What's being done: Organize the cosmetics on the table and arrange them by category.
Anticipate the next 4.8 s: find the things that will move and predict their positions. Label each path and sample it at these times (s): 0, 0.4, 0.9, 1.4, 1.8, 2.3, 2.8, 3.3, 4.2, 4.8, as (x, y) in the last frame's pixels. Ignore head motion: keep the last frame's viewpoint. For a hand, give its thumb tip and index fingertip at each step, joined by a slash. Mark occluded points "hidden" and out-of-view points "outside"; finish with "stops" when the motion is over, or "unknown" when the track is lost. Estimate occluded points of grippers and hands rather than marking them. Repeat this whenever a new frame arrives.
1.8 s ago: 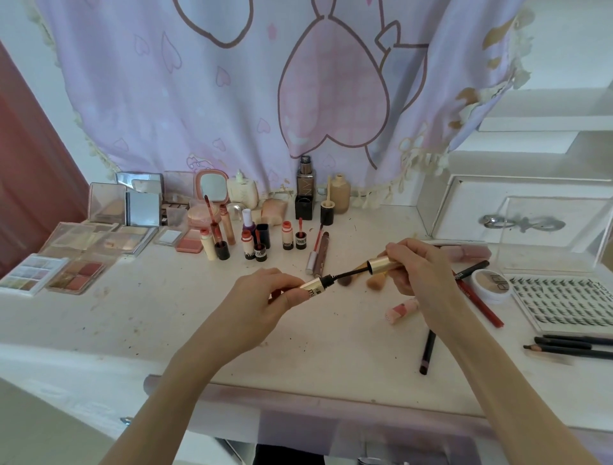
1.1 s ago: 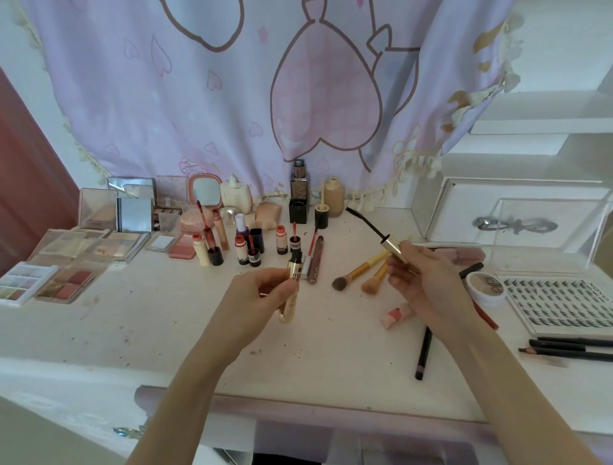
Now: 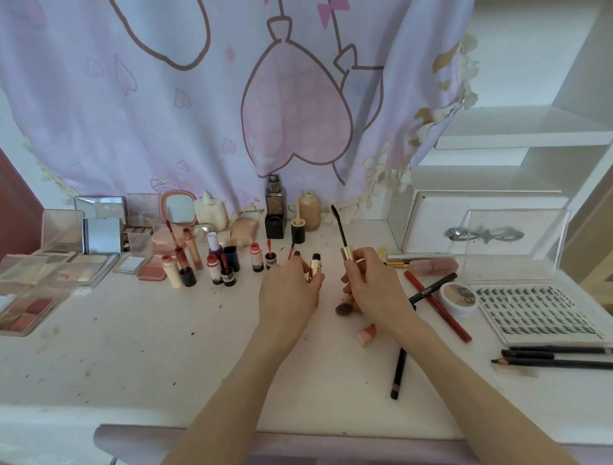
mascara wand with gold handle: (345, 245) (343, 246) (339, 253) (325, 264) (320, 264) (321, 268) (333, 272) stops
pair of yellow makeup brushes: (347, 306) (347, 306) (347, 306) (347, 306) (347, 306) (347, 306) (347, 306) (367, 291) (384, 211) (141, 315)
left hand: (321, 265)/(305, 260) (323, 258)/(308, 265) (322, 282)/(320, 266) (314, 289)/(310, 283) (310, 292)/(311, 286) (313, 288)/(310, 280) (340, 310)/(336, 293) (347, 316)/(350, 307) (325, 262)/(325, 238) (175, 311)/(176, 321)
right hand: (343, 257)/(344, 255) (347, 254)/(349, 257) (339, 269)/(340, 271) (326, 271)/(334, 272) (324, 274)/(332, 282) (321, 273)/(327, 272) (371, 273)/(349, 266) (370, 278)/(350, 274) (367, 224)/(369, 221) (157, 299)/(171, 310)

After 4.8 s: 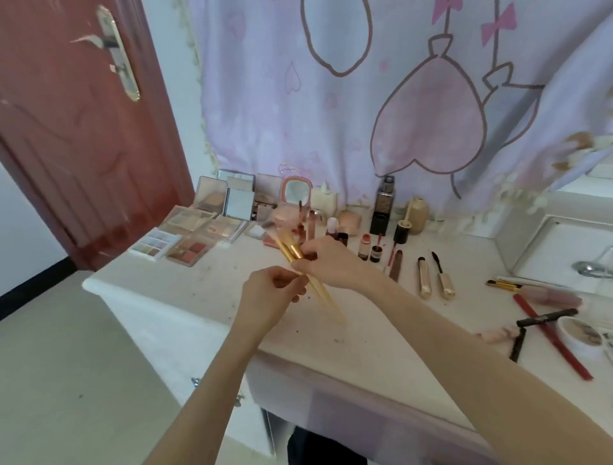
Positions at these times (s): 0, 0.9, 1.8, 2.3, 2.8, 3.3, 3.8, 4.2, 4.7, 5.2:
pair of yellow makeup brushes: (305, 268) (251, 269) (248, 265) stops
pink patterned lipstick: (490, 337) (490, 337) (490, 337) (490, 337) (471, 309) (445, 285) (429, 283) (428, 287) (420, 282) (366, 261)
pink lipstick cap: (504, 333) (504, 333) (504, 333) (504, 333) (502, 313) (473, 286) (452, 294) hidden hidden hidden
left hand: (304, 275)/(304, 283) (244, 292)/(249, 279) (274, 294)/(274, 277) (466, 337)/(462, 312) (458, 307)/(464, 299) (417, 272)/(428, 289) (428, 278)/(426, 270) (424, 275)/(430, 273) (411, 270)/(416, 269) (360, 275)/(362, 264)
right hand: (292, 262)/(305, 273) (254, 250)/(242, 252) (312, 253)/(297, 247) (505, 301)/(486, 290) (491, 314)/(484, 294) (464, 275)/(454, 280) (451, 289)/(448, 289) (421, 290)/(416, 292) (411, 288)/(407, 281) (412, 268)/(402, 270)

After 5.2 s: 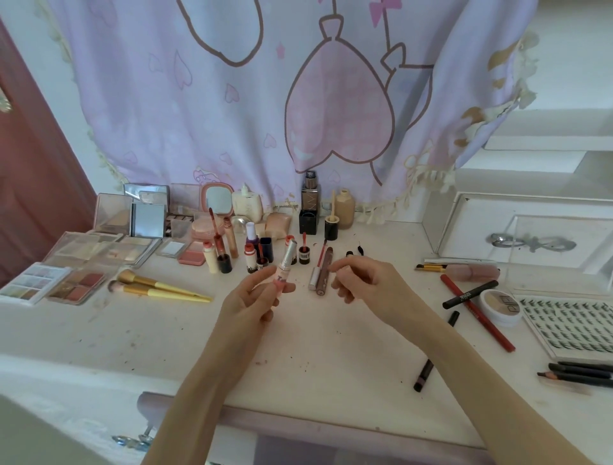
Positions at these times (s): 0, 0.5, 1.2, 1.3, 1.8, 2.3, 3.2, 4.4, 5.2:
pink patterned lipstick: (284, 266) (280, 265) (290, 253) stops
black eyeliner pen: (474, 292) (474, 292) (474, 292) (474, 292) (474, 292) (467, 299) (476, 282) outside outside
black eyeliner cap: (452, 302) (452, 302) (452, 302) (452, 302) hidden hidden (441, 273) (574, 339) outside
left hand: (280, 282)/(283, 269) (279, 273)/(278, 264) (288, 262)/(290, 257) (288, 262)/(286, 254) (348, 287)/(352, 279) (466, 302)/(448, 283) (453, 280)/(459, 274) (573, 344)/(580, 336) (610, 347)/(601, 343)
right hand: (335, 266)/(324, 269) (307, 255)/(305, 234) (302, 256)/(301, 253) (302, 255)/(302, 252) (402, 269)/(389, 264) (476, 301)/(459, 276) (471, 288)/(463, 283) (603, 326)/(601, 366) outside/(578, 291)

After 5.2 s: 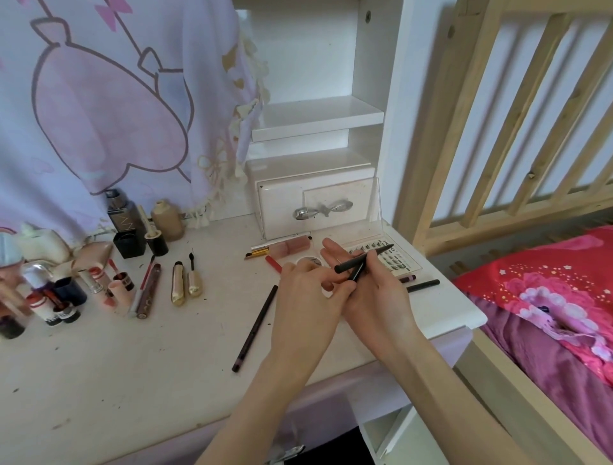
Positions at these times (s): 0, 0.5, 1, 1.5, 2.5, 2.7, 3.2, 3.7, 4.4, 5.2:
black eyeliner pen: (364, 259) (390, 264) (392, 323) (396, 318) (400, 315) (373, 327) stops
black eyeliner cap: (356, 273) (324, 290) (335, 321) (359, 325) (362, 324) (362, 326) (358, 329) (357, 324) (344, 325) (344, 325)
black makeup pencil with pink band: (255, 329) (255, 329) (255, 329) (255, 329) (255, 329) (255, 329) (255, 329) (255, 329) (255, 329) (262, 314)
left hand: (352, 276)/(349, 275) (319, 296)/(323, 293) (328, 324)/(336, 319) (351, 322)/(352, 312) (352, 323)/(353, 314) (354, 324)/(352, 310) (347, 324)/(342, 316) (344, 321)/(339, 308) (270, 314)/(254, 292) (266, 312)/(257, 301)
right hand: (363, 250)/(325, 244) (393, 271)/(376, 268) (393, 320)/(380, 313) (388, 314)/(379, 305) (405, 308)/(398, 294) (407, 298)/(403, 276) (373, 328)/(371, 318) (370, 322)/(369, 311) (334, 287)/(331, 277) (335, 264)/(334, 260)

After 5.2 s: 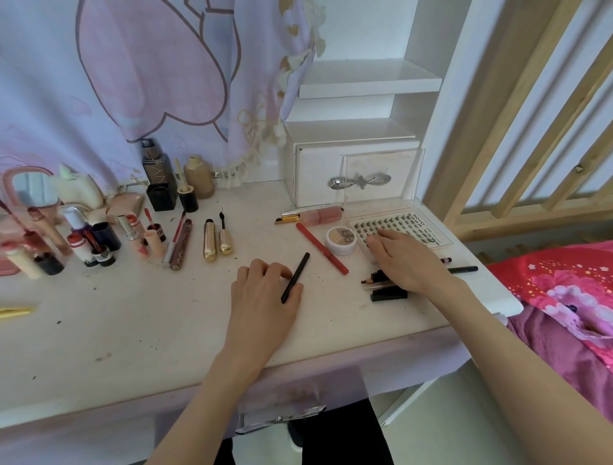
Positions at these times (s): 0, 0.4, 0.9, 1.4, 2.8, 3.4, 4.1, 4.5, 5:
black makeup pencil with pink band: (295, 278) (295, 278) (295, 278) (295, 279) (302, 275) (350, 286) (368, 294) (353, 277) (333, 259)
slim black pencil cap: (303, 263) (303, 262) (302, 262) (302, 262) (316, 263) (390, 268) (405, 279) (432, 254) (427, 276)
left hand: (297, 276)/(288, 266) (297, 277)/(288, 266) (294, 277)/(285, 267) (294, 278)/(286, 269) (291, 278)/(289, 278) (324, 297)/(329, 286) (336, 299)/(326, 323) (314, 284)/(320, 314) (318, 285)/(331, 287)
right hand: (369, 237)/(366, 234) (373, 236)/(373, 240) (398, 272)/(415, 241) (391, 258)/(408, 231) (397, 258)/(401, 230) (369, 267)/(363, 283) (392, 272)/(384, 287) (425, 244)/(421, 262) (401, 291)/(387, 267)

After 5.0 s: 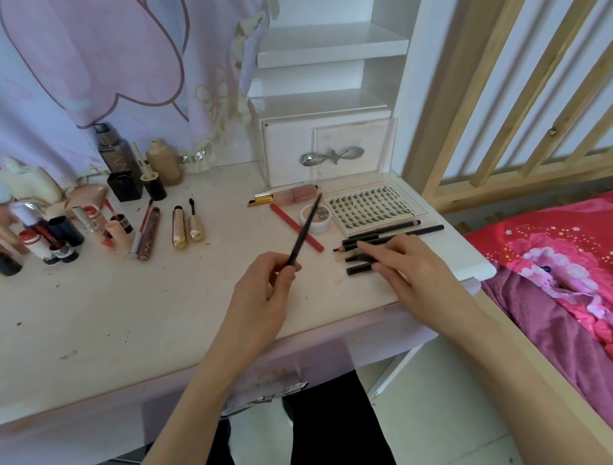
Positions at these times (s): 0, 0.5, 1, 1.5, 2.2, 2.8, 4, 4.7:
black makeup pencil with pink band: (302, 235) (353, 263) (408, 268) (402, 264) (389, 263) stops
slim black pencil cap: (400, 247) (397, 267) (403, 272) (373, 272) (368, 269) (362, 276) hidden hidden
red makeup pencil: (296, 227) (296, 227) (296, 227) (296, 227) (296, 227) (296, 227) (288, 214) (267, 229)
left hand: (290, 264)/(303, 265) (320, 274)/(326, 264) (362, 275)/(366, 267) (349, 266)/(356, 255) (350, 275)/(349, 260) (334, 284)/(326, 250) (264, 242)/(264, 213) (260, 228)/(251, 210)
right hand: (376, 264)/(361, 240) (403, 269)/(393, 261) (407, 274)/(399, 265) (394, 272)/(384, 263) (386, 266)/(385, 257) (369, 269)/(370, 247) (302, 210)/(302, 210) (290, 239)/(279, 240)

